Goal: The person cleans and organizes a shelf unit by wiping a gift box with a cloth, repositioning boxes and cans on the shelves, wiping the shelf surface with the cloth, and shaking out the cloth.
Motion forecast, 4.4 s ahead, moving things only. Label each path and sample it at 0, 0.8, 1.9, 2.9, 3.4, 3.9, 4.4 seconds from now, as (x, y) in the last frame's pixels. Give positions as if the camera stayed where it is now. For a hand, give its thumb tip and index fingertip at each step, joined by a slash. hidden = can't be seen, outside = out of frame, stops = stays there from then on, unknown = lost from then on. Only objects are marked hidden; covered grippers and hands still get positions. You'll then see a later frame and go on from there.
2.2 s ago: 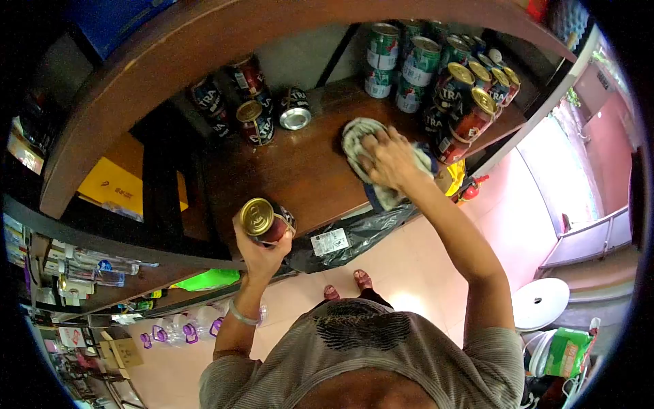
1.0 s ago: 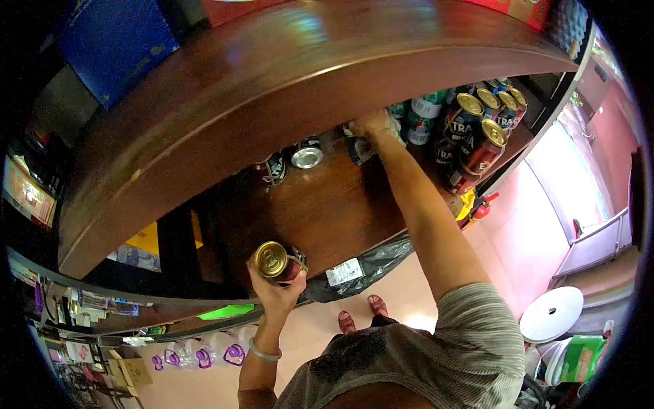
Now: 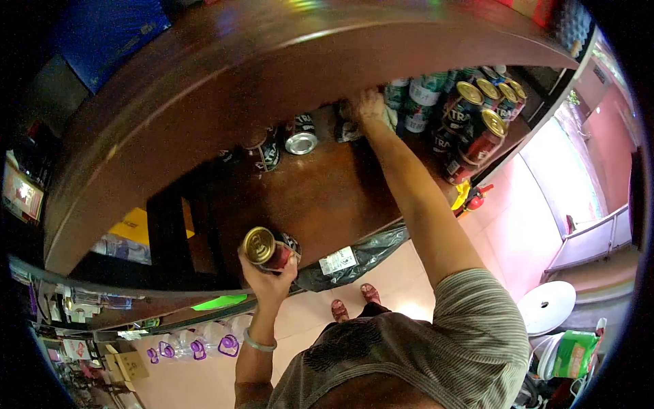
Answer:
grey-green cleaning cloth with blue trim: (358, 123) (406, 207) (353, 143) (444, 261) (456, 266) (450, 275) (476, 245)
red and black drink can with gold lid: (268, 251) (268, 247) (266, 247) (393, 148) (416, 145) stops
red and black drink can with gold lid: (300, 135) (300, 135) (300, 135) (300, 135) (300, 135) (303, 121) (411, 184)
left hand: (289, 258)/(257, 239) (290, 255)/(257, 237) (289, 252)/(255, 237) (411, 168)/(378, 138) (379, 142)/(347, 107) (318, 134)/(287, 102) (429, 208)/(403, 167)
right hand: (347, 98)/(351, 92) (398, 194)/(410, 178) (331, 124)/(335, 103) (443, 258)/(444, 241) (452, 265)/(452, 253) (449, 272)/(449, 261) (487, 256)/(491, 229)

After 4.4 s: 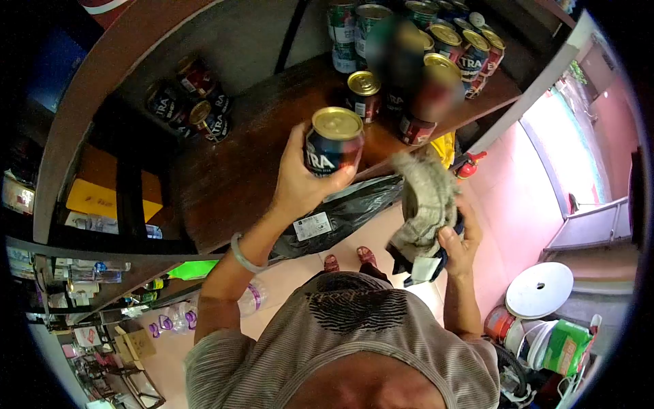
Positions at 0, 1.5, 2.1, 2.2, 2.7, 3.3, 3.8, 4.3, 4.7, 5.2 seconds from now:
grey-green cleaning cloth with blue trim: (424, 217) (442, 213) (424, 218) (425, 219) (395, 216) (333, 186) (461, 211) (440, 219) (418, 225) (422, 222)
red and black drink can with gold lid: (333, 143) (364, 59) stops
red and black drink can with gold lid: (208, 121) (208, 121) (208, 121) (208, 121) (215, 123) (310, 205) (348, 132) (360, 128) stops
red and black drink can with gold lid: (195, 78) (195, 78) (195, 78) (195, 78) (195, 78) (195, 78) (195, 78) (195, 78) (198, 80) (243, 59)
red and black drink can with gold lid: (215, 101) (215, 101) (215, 101) (215, 101) (215, 101) (215, 101) (215, 101) (215, 101) (215, 102) (262, 88)
left hand: (352, 170)/(324, 125) (383, 76)/(355, 54) (309, 114)/(259, 93) (257, 123)/(213, 121) (237, 127)/(201, 122) (330, 213)/(319, 165) (365, 154)/(334, 118) (294, 128)/(231, 105) (232, 90)/(196, 97) (277, 77)/(253, 80)
right hand: (437, 232)/(446, 199) (446, 209)/(450, 193) (434, 209)/(438, 197) (434, 208)/(437, 196) (403, 213)/(405, 190) (331, 163)/(337, 140) (476, 209)/(472, 192) (457, 213)/(454, 199) (433, 222)/(437, 208) (434, 217)/(436, 204)

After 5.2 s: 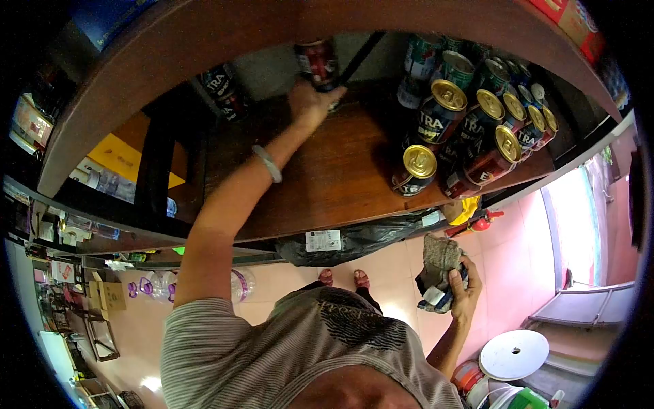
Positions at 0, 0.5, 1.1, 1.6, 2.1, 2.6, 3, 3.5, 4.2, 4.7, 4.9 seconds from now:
grey-green cleaning cloth with blue trim: (440, 273) (455, 270) (406, 279) (373, 305) (392, 284) (386, 290) (377, 295) (372, 297) (380, 295) (351, 293) (346, 299)
red and black drink can with gold lid: (318, 63) (398, 78) stops
red and black drink can with gold lid: (326, 98) (394, 109) (392, 114) (388, 119) (388, 119) (388, 119) (388, 119) (388, 119) hidden hidden hidden
red and black drink can with gold lid: (217, 82) (217, 82) (217, 82) (218, 70) (206, 81) (213, 78) (223, 72) (220, 76) (361, 129) (376, 129) (375, 129)
red and black drink can with gold lid: (232, 105) (232, 105) (232, 105) (231, 107) (229, 108) (234, 105) hidden hidden (364, 164) (374, 161) (366, 165)
left hand: (345, 92)/(319, 86) (409, 119)/(381, 97) (375, 126)/(349, 96) (239, 78)/(199, 84) (229, 89)/(196, 93) (238, 84)/(202, 84) (242, 83)/(211, 84) (245, 99)/(215, 93) (375, 174)/(336, 142) (376, 180)/(337, 136) (327, 148)/(307, 126)
right hand: (453, 272)/(457, 260) (467, 267)/(468, 255) (417, 277)/(421, 262) (385, 305)/(392, 291) (399, 278)/(403, 264) (393, 285)/(398, 270) (383, 291)/(390, 275) (379, 292)/(385, 277) (386, 292)/(391, 276) (361, 292)/(365, 274) (354, 297)/(359, 281)

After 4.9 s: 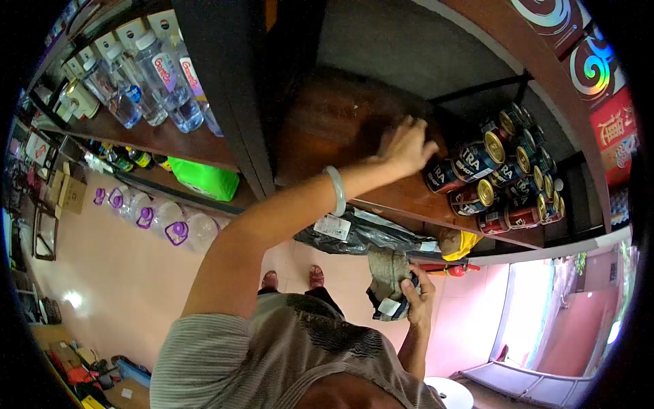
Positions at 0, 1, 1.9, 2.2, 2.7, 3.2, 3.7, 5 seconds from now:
grey-green cleaning cloth with blue trim: (389, 282) (405, 275) (389, 283) (367, 283) (360, 308) (454, 315) (378, 278) (314, 278)
small black stick-shaped item: hidden hidden (371, 74) (417, 138) (434, 238) (420, 244) hidden (164, 118)
left hand: (434, 149)/(420, 123) (348, 64)/(345, 60) (368, 76)/(360, 72) (411, 149)/(408, 129) (420, 236)/(435, 227) (409, 242)/(418, 240) (361, 275)/(373, 265) (167, 120)/(160, 118)
right hand: (402, 281)/(405, 268) (414, 270)/(415, 260) (400, 277)/(400, 267) (376, 280)/(380, 267) (370, 304)/(374, 290) (476, 353)/(477, 299) (389, 275)/(399, 257) (338, 266)/(338, 249)

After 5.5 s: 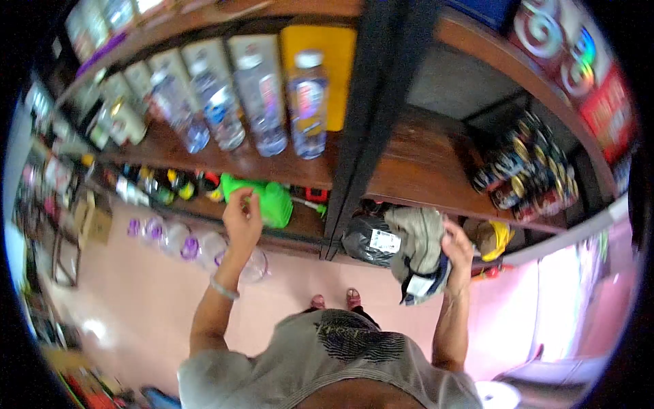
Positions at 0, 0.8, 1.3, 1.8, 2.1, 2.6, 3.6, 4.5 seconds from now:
grey-green cleaning cloth with blue trim: (419, 251) (381, 112) (386, 107) (391, 104) (408, 134) (443, 180) (405, 149) (442, 131)
left hand: (256, 194)/(252, 190) (418, 185)/(410, 153) (416, 163)/(405, 141) (413, 154)/(402, 145) (413, 170)/(413, 146) (402, 122)/(411, 115) (399, 111)/(414, 111) (401, 120)/(406, 115)
right hand: (445, 238)/(441, 223) (374, 94)/(368, 83) (367, 54)/(368, 47) (373, 65)/(371, 54) (392, 114)/(382, 103) (444, 150)/(435, 146) (389, 150)/(384, 140) (424, 111)/(437, 116)

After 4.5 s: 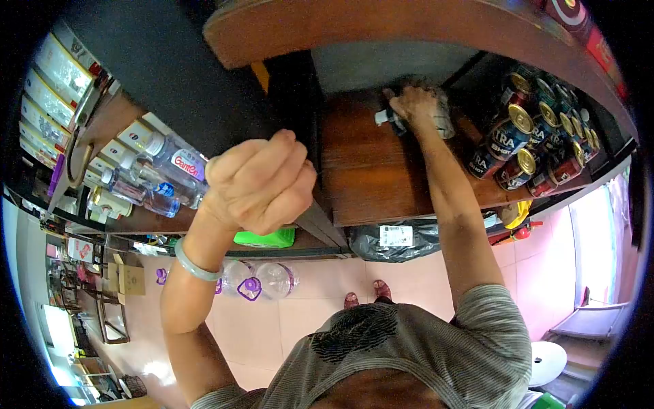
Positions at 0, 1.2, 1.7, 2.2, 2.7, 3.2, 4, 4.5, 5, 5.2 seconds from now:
grey-green cleaning cloth with blue trim: (419, 110) (363, 111) (392, 199) (494, 316) (483, 326) (512, 333) (460, 281) (466, 138) (405, 155) (413, 152)
left hand: (302, 176)/(302, 171) (306, 175)/(308, 169) (303, 169)/(308, 166) (306, 170)/(310, 165) (306, 160)/(311, 157) (389, 277)/(404, 276) (481, 272)/(492, 261) (371, 242)/(377, 197) (327, 215)/(331, 216) (346, 196)/(340, 184)
right hand: (389, 94)/(409, 92) (347, 117)/(333, 102) (395, 224)/(384, 219) (516, 309)/(515, 297) (521, 318)/(515, 309) (566, 309)/(550, 301) (446, 320)/(455, 279) (530, 104)/(531, 75) (414, 176)/(426, 153) (377, 158)/(388, 128)

